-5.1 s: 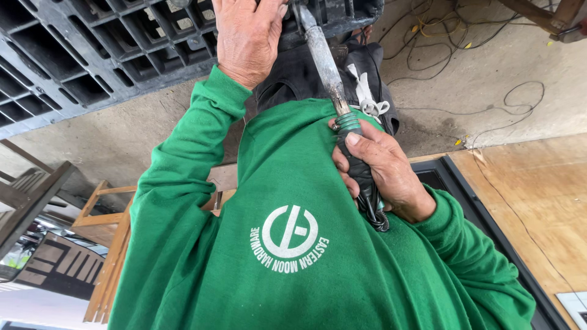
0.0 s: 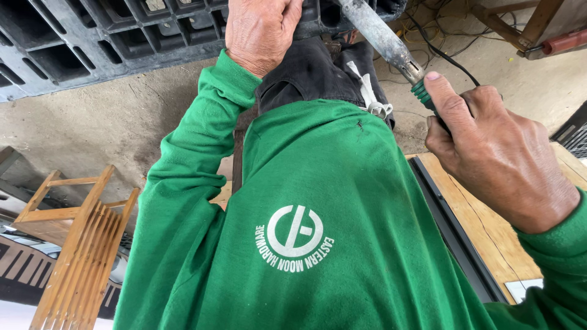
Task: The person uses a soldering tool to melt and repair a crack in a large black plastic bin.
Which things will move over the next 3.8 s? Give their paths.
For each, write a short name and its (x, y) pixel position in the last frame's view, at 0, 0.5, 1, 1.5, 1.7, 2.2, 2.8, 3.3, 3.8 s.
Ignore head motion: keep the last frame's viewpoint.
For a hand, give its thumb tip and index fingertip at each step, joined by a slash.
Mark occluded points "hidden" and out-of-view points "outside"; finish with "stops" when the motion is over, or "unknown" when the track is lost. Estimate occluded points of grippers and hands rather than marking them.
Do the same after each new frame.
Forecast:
soldering iron with green and black handle: (413, 77) (414, 84) (406, 82) (410, 61) (410, 64) (408, 70) (400, 74) (397, 78) (393, 86)
right hand: (435, 127)/(432, 75) (433, 134)/(440, 87) (423, 134)/(416, 87) (441, 117)/(425, 69) (441, 121)/(426, 75) (436, 128)/(424, 78) (431, 134)/(411, 85) (423, 137)/(403, 91) (411, 130)/(405, 90)

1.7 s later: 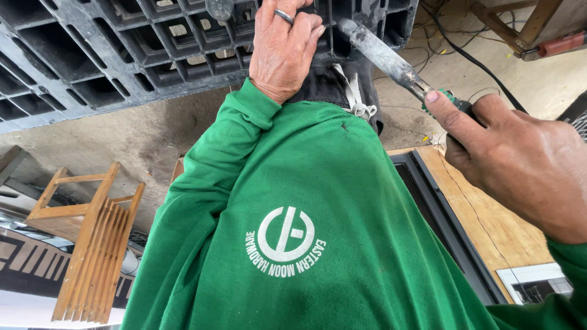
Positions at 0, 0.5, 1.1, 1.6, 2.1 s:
soldering iron with green and black handle: (421, 89) (419, 93) (412, 98) (408, 101) (402, 105)
left hand: (318, 33)/(317, 21) (314, 34)/(314, 24) (319, 32)/(315, 23) (319, 28)/(313, 20) (315, 18)/(316, 9)
right hand: (450, 143)/(436, 100) (445, 149)/(435, 102) (441, 155)/(422, 110) (432, 157)/(414, 114) (421, 148)/(414, 109)

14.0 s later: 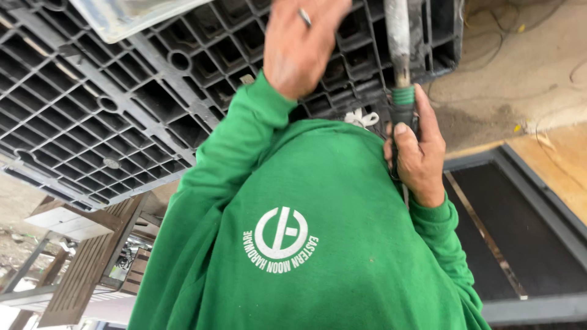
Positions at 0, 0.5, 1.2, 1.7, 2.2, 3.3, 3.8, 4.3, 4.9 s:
soldering iron with green and black handle: (402, 75) (408, 57) (393, 55) (385, 59) (356, 92) (424, 71) (433, 20) (424, 29) (416, 22)
right hand: (402, 125)/(418, 85) (409, 107)/(425, 63) (411, 103)/(407, 58) (408, 107)/(404, 58) (383, 128)/(357, 122) (434, 132)/(408, 101) (426, 93)/(421, 50) (423, 90)/(417, 51) (417, 87)/(416, 49)

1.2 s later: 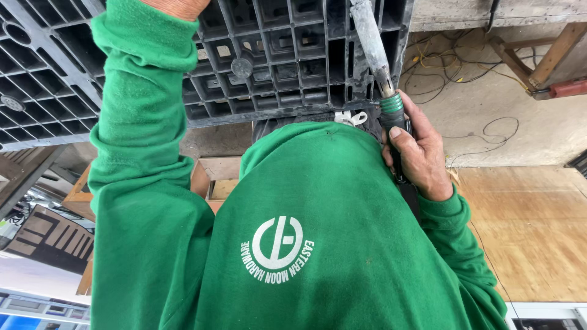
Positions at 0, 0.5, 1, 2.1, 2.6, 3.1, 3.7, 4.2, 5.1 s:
soldering iron with green and black handle: (386, 84) (379, 87) (351, 111) (419, 112) (439, 73) (427, 76) (422, 68) (403, 74) (337, 130)
crumpled grey-white rag: hidden hidden (303, 11) hidden hidden hidden hidden (267, 62) (270, 157)
left hand: (307, 12)/outside (305, 24)/outside (285, 27)/outside unknown
right hand: (393, 132)/(397, 90) (391, 135)/(396, 90) (371, 152)/(345, 138) (419, 167)/(397, 132) (423, 136)/(418, 92) (416, 129)/(413, 91) (413, 126)/(413, 89) (401, 126)/(398, 86) (341, 175)/(346, 138)

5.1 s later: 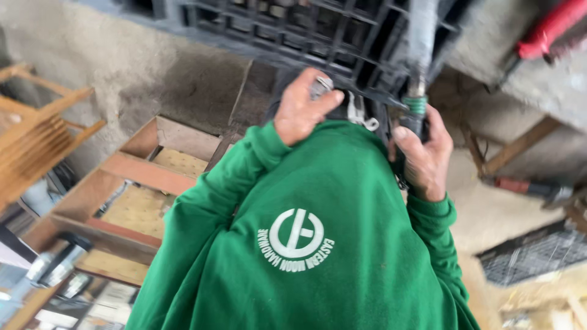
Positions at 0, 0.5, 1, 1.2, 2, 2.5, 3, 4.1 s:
soldering iron with green and black handle: (416, 87) (393, 92) (399, 68) (406, 61) (397, 40) (342, 60) (338, 21) outside
crumpled grey-white rag: (320, 87) (318, 80) (344, 68) (344, 62) (282, 38) hidden hidden outside
left hand: (337, 94)/(331, 87) (332, 96)/(321, 54) (356, 71)/(351, 59) (363, 59)/(353, 47) (285, 48)/(259, 38) (243, 32)/(250, 11) outside outside
right hand: (399, 129)/(409, 103) (382, 138)/(399, 106) (390, 115)/(406, 79) (404, 108)/(412, 74) (398, 99)/(397, 66) (333, 108)/(342, 76) (322, 69)/(345, 30) (303, 41)/(320, 3)

